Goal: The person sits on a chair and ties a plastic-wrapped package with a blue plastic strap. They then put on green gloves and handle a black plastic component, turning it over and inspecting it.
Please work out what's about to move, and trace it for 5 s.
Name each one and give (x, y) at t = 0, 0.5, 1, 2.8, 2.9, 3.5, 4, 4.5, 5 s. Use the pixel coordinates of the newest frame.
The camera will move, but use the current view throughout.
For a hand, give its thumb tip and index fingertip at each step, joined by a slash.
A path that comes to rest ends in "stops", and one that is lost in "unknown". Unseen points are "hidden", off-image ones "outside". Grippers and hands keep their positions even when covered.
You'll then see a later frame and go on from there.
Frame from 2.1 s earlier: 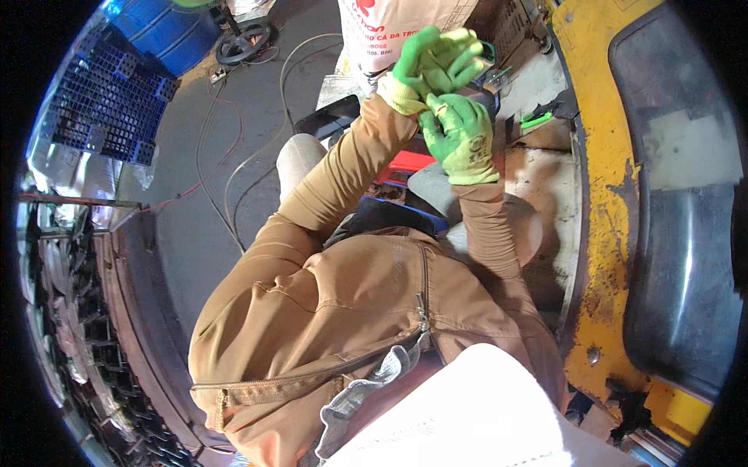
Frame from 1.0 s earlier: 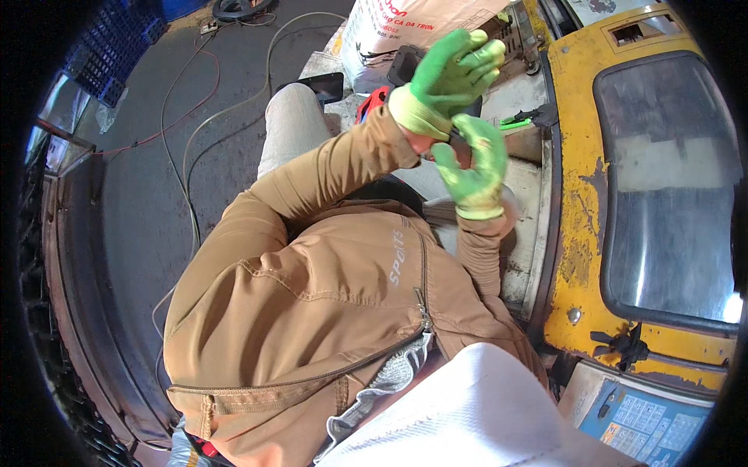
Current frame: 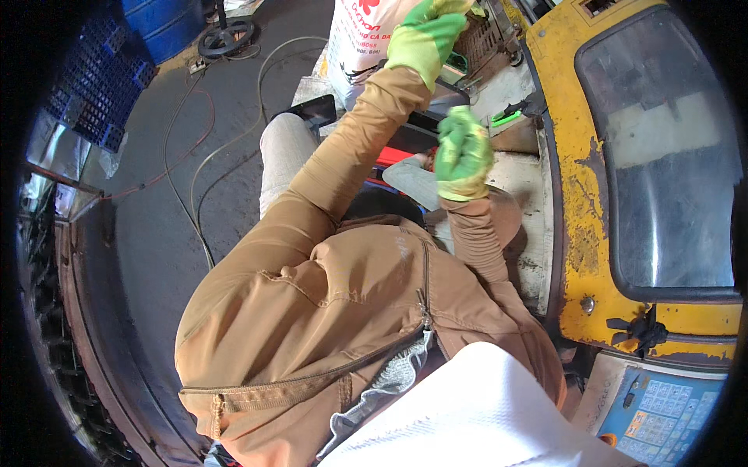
black plastic horn-shaped component: (439, 103) (439, 103) (439, 103) (340, 154) (340, 156) (354, 155) (345, 207) (360, 202) (370, 138)
green utility knife: (506, 118) (506, 118) (506, 118) (436, 157) (431, 160) (471, 172) (458, 165) (414, 138) (423, 182)
left hand: (477, 31)/(479, 10) (412, 118)/(404, 108) (383, 119)/(390, 107) (326, 117)/(333, 124) (326, 120)/(332, 125) (349, 117)/(357, 125) (366, 171)/(378, 168) (371, 160)/(387, 160) (349, 73)/(368, 74)
right hand: (443, 125)/(450, 107) (370, 161)/(368, 149) (509, 131)/(517, 132) (418, 171)/(425, 154) (413, 173)/(421, 157) (434, 158)/(438, 155) (432, 179)/(432, 175) (412, 157)/(399, 144) (425, 164)/(422, 150)

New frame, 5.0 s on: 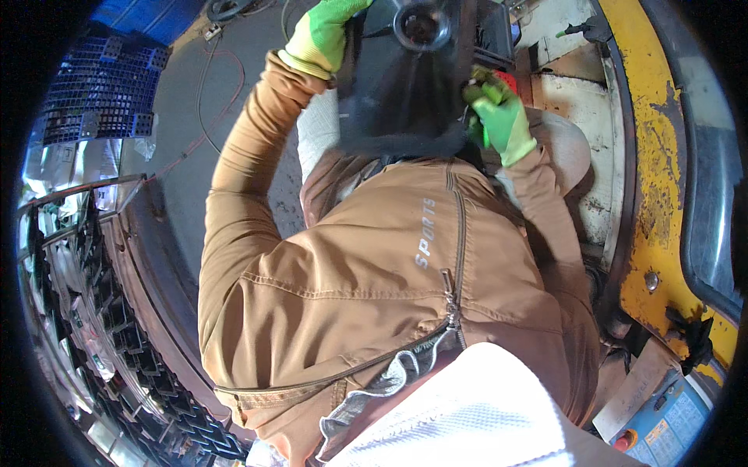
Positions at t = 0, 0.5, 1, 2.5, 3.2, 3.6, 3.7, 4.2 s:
black plastic horn-shaped component: (406, 72) (403, 106) (423, 132) (439, 105) (440, 112) (473, 108) (468, 93) (392, 87)
green utility knife: (479, 117) (540, 127) (536, 81) (559, 134) (532, 152) (539, 71) (539, 53) (534, 126)
left hand: (363, 0)/outside (406, 50)/(422, 47) (463, 81)/(490, 80) (356, 16)/outside outside (502, 7)/outside outside (406, 16)/(415, 10)
right hand: (481, 95)/(475, 78) (503, 114)/(505, 106) (489, 86)/(493, 78) (533, 124)/(524, 111) (499, 151)/(512, 137) (535, 4)/(535, 1) (531, 12)/(523, 5) (537, 95)/(535, 73)

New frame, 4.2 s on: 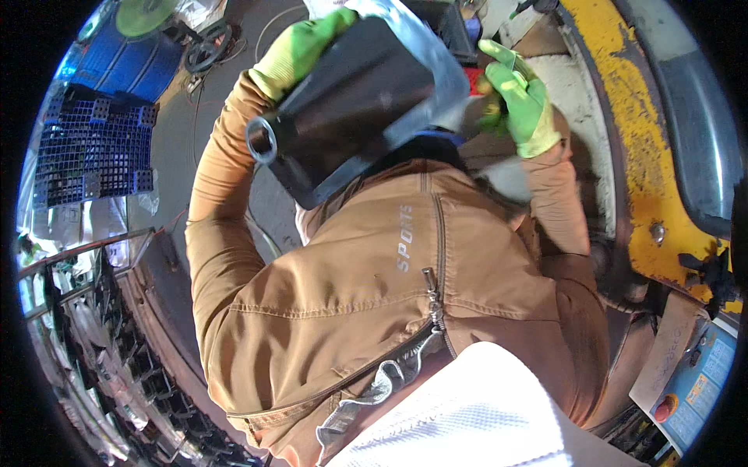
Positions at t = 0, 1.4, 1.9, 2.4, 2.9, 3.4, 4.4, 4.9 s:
black plastic horn-shaped component: (351, 105) (392, 96) (394, 122) (416, 79) (362, 39) (346, 36) (426, 22) (427, 20)
green utility knife: (493, 107) (484, 148) (490, 155) (525, 78) (539, 39) (527, 24) stops
left hand: (347, 38)/(355, 30) (297, 41)/(299, 30) (360, 9)/(366, 14) (416, 0)/outside (289, 32)/(300, 38) (275, 51)/(283, 52) (444, 18)/outside (445, 21)/outside
right hand: (484, 76)/(477, 56) (478, 124)/(471, 112) (467, 158)/(474, 136) (446, 8)/(446, 7) (539, 21)/(551, 23) (445, 53)/(445, 53) (480, 24)/(478, 25) (470, 36)/(470, 41)

